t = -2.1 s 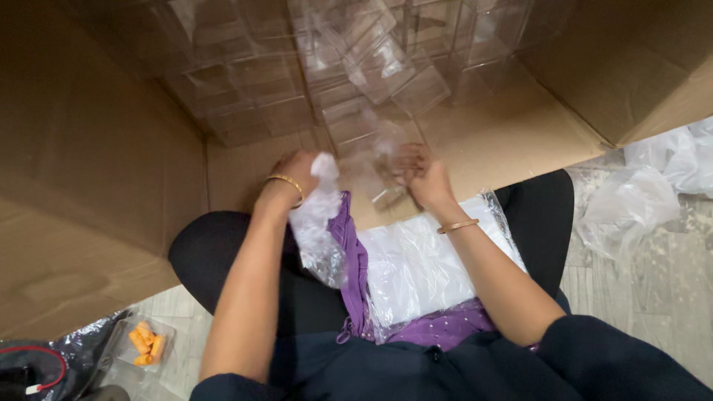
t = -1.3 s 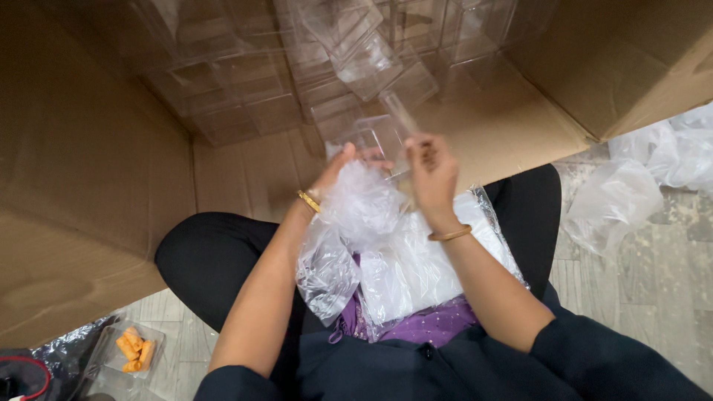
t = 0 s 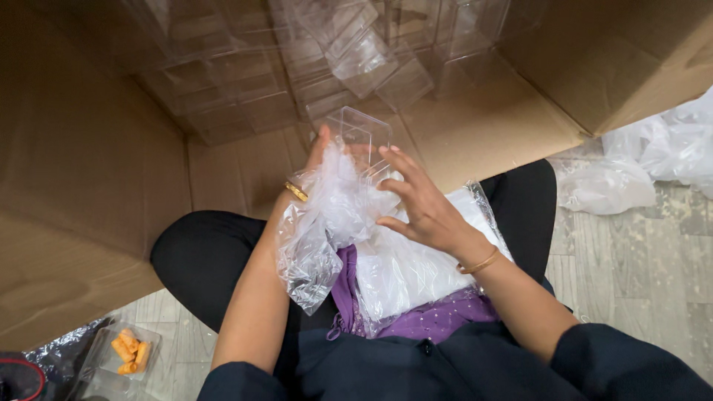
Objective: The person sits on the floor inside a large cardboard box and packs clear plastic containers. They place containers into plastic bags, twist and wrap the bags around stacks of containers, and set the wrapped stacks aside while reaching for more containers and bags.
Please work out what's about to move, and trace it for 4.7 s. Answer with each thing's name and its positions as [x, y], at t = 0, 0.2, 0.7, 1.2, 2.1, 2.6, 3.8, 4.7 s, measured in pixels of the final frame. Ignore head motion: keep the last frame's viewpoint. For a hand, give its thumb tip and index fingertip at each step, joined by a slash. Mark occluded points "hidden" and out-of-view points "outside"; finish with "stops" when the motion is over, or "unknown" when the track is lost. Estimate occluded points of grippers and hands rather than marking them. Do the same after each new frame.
bunch of thin plastic bags: [329, 217] [329, 220] [334, 230] [333, 232] [339, 230] [357, 197] [392, 215] [390, 201]
clear plastic container: [359, 139] [358, 142] [364, 155] [369, 160] [382, 156] [392, 125] [399, 119] [405, 146]
clear plastic lid: [384, 173] [402, 171] [388, 155] [392, 159] hidden hidden hidden hidden
left hand: [321, 127]/[371, 152] [327, 128]/[374, 155] [347, 139]/[377, 155] [352, 142]/[380, 165] [359, 154]/[365, 169] [345, 137]/[352, 129] [396, 169]/[386, 149] [374, 156]/[372, 134]
right hand: [376, 222]/[380, 185] [395, 212]/[400, 153] [381, 208]/[392, 109] [383, 208]/[390, 117] [390, 204]/[398, 122] [403, 137]/[394, 110] [452, 145]/[454, 139] [442, 149]/[433, 123]

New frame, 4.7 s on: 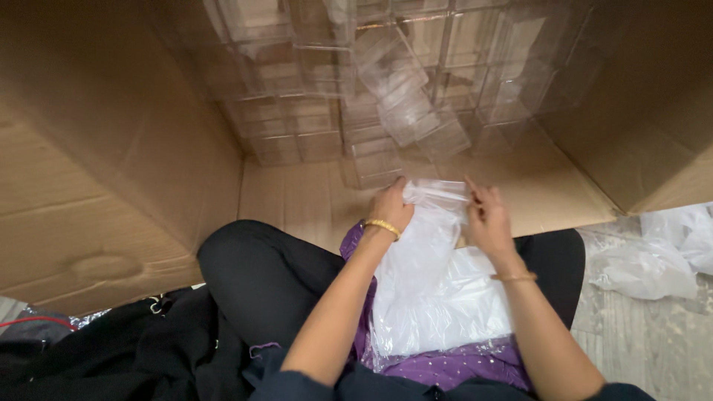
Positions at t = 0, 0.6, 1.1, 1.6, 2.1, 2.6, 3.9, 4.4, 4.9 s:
bunch of thin plastic bags: [414, 245] [391, 269] [396, 261] [405, 265] [411, 253] [404, 253] [391, 235] [396, 242] [396, 253]
clear plastic container: [437, 195] [419, 234] [437, 245] [517, 248] outside outside hidden hidden hidden
thin plastic bag: [437, 217] [418, 253] [429, 249] [494, 241] outside outside hidden hidden hidden
clear plastic container: [377, 162] [377, 162] [377, 162] [377, 162] [377, 162] [377, 162] [380, 166] [405, 206] [414, 218]
thin plastic bag: hidden hidden hidden hidden hidden [427, 230] [406, 208] [416, 218] [432, 207]
left hand: [405, 199]/[407, 179] [382, 223]/[389, 212] [422, 202]/[421, 194] [415, 214]/[419, 205] [405, 197]/[409, 188] [401, 204]/[402, 200] [371, 196]/[366, 180] [386, 190]/[389, 187] [388, 207]/[386, 200]
right hand: [472, 203]/[467, 177] [449, 224]/[444, 216] [466, 228]/[437, 219] [566, 258]/[551, 248] [667, 228]/[676, 215] [446, 222]/[440, 224] [396, 193]/[397, 156] [431, 193]/[424, 187] [429, 214]/[425, 200]

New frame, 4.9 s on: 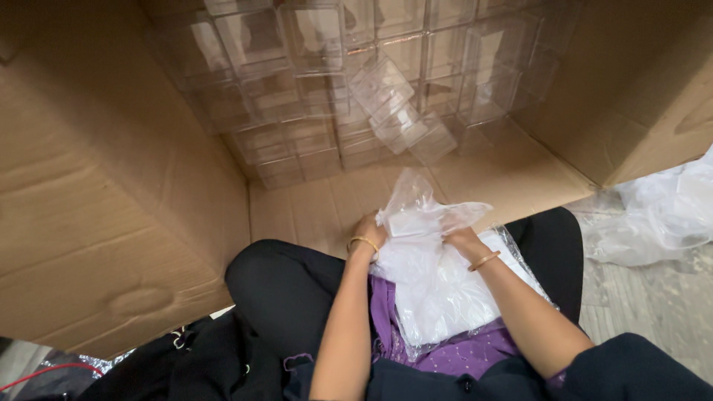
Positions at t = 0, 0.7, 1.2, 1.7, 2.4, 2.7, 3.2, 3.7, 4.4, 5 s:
bunch of thin plastic bags: [401, 262] [391, 237] [399, 234] [413, 243] [392, 238] [401, 247] [402, 253] [402, 253] [399, 270] [400, 261]
clear plastic container: [414, 223] [632, 193] hidden hidden hidden hidden hidden hidden hidden hidden
thin plastic bag: [429, 212] [630, 192] hidden hidden hidden hidden hidden hidden hidden hidden
clear plastic container: [432, 141] [432, 141] [432, 141] [432, 141] [432, 141] [468, 161] [425, 165] [428, 159] stops
thin plastic bag: hidden hidden hidden hidden hidden hidden hidden [425, 244] [468, 230] [454, 228]
left hand: [387, 218]/[384, 212] [370, 203]/[366, 178] [362, 181]/[361, 172] [399, 208]/[402, 195] [378, 216]/[371, 200] [389, 224]/[388, 218] [387, 229]/[388, 222] [365, 217]/[374, 223] [375, 234]/[393, 211] [409, 215]/[404, 219]
right hand: [427, 219]/[422, 206] [664, 201]/[656, 187] [566, 182]/[569, 171] [430, 202]/[422, 200] [429, 157]/[428, 125] [478, 174]/[489, 151] [444, 188]/[446, 168] [443, 233]/[444, 235] [477, 173]/[471, 188] [492, 176]/[481, 179]

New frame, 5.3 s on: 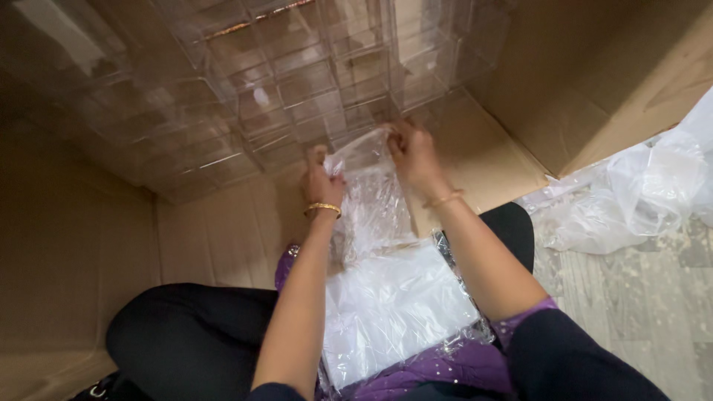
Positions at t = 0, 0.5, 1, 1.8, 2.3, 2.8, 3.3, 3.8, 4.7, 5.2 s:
bunch of thin plastic bags: [351, 223] [367, 247] [364, 258] [360, 269] [351, 273] [341, 275] [339, 275] [355, 280] [345, 263] [386, 300]
clear plastic container: [362, 156] [393, 211] [409, 272] [586, 214] hidden hidden hidden hidden hidden hidden
thin plastic bag: [371, 189] [398, 216] [397, 259] [582, 215] hidden hidden hidden hidden hidden hidden
left hand: [338, 173]/[324, 150] [354, 229]/[351, 202] [383, 192]/[388, 180] [357, 220]/[365, 210] [339, 233]/[345, 218] [320, 237]/[330, 223] [323, 240]/[324, 222] [340, 240]/[329, 213] [348, 227]/[338, 200] [388, 258]/[382, 240]
right hand: [391, 137]/[384, 123] [402, 220]/[404, 197] [406, 248]/[389, 238] [537, 238]/[604, 215] [571, 182]/[633, 145] [476, 198]/[518, 174] [529, 248]/[578, 221] [512, 327]/[522, 302] [510, 310]/[519, 280] [520, 310]/[531, 283]

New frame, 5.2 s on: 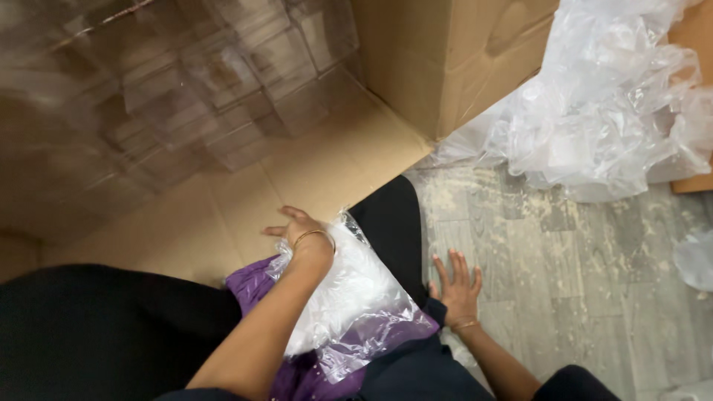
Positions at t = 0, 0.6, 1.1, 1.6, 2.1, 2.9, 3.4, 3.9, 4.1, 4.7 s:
bunch of thin plastic bags: [306, 284] [317, 288] [316, 281] [251, 218] [300, 219] [278, 227] [268, 237] [268, 254] [264, 256] [302, 210]
clear plastic container: hidden [183, 183] [183, 183] [196, 171] [280, 151] [269, 142] [269, 142] [269, 142] [269, 142] [282, 143]
thin plastic bag: hidden hidden hidden hidden hidden [302, 207] [300, 204] [321, 218] [308, 207] [312, 160]
large cardboard box: [217, 178] [228, 184] [206, 179] [185, 180] [204, 176] stops
left hand: [305, 243]/[302, 227] [302, 246]/[297, 228] [302, 229]/[291, 223] [220, 181]/[193, 188] [272, 172]/[242, 146] [258, 169]/[253, 145] [270, 185]/[276, 165] [281, 199]/[292, 182] [278, 194]/[287, 193] [259, 160]/[244, 140]
right hand: [431, 282]/[439, 256] [421, 82]/[457, 35] [440, 90]/[480, 39] [454, 113]/[493, 77] [291, 163]/[298, 114] [301, 189]/[299, 184] [313, 164]/[306, 156] [312, 170]/[303, 166] [317, 159]/[310, 160] [306, 130]/[301, 119]

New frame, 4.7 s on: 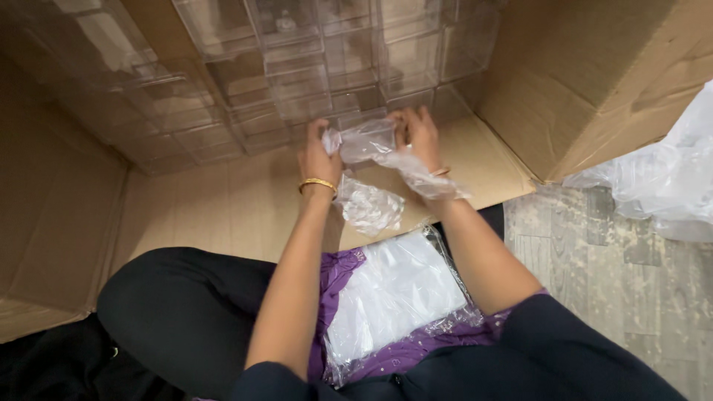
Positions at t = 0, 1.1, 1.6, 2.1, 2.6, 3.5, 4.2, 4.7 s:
bunch of thin plastic bags: [368, 204] [354, 235] [385, 231] [405, 228] [373, 235] [348, 228] [372, 210] [376, 224]
clear plastic container: [365, 136] [382, 178] [655, 185] hidden hidden hidden hidden hidden
thin plastic bag: [390, 156] [376, 177] [643, 177] hidden hidden hidden hidden hidden
thin plastic bag: hidden hidden hidden hidden [414, 203] [434, 199] [392, 182] [393, 218]
left hand: [335, 149]/[324, 127] [353, 188]/[361, 161] [391, 165]/[395, 154] [398, 165]/[415, 152] [353, 172]/[368, 162] [326, 175]/[336, 163] [382, 191]/[387, 187] [367, 174]/[377, 183]
right hand: [394, 126]/[392, 115] [419, 162]/[403, 168] [709, 215]/[690, 188] [541, 171]/[544, 151] [441, 190]/[443, 190] [502, 182]/[502, 181] [354, 293]/[351, 291] [394, 186]/[387, 176]

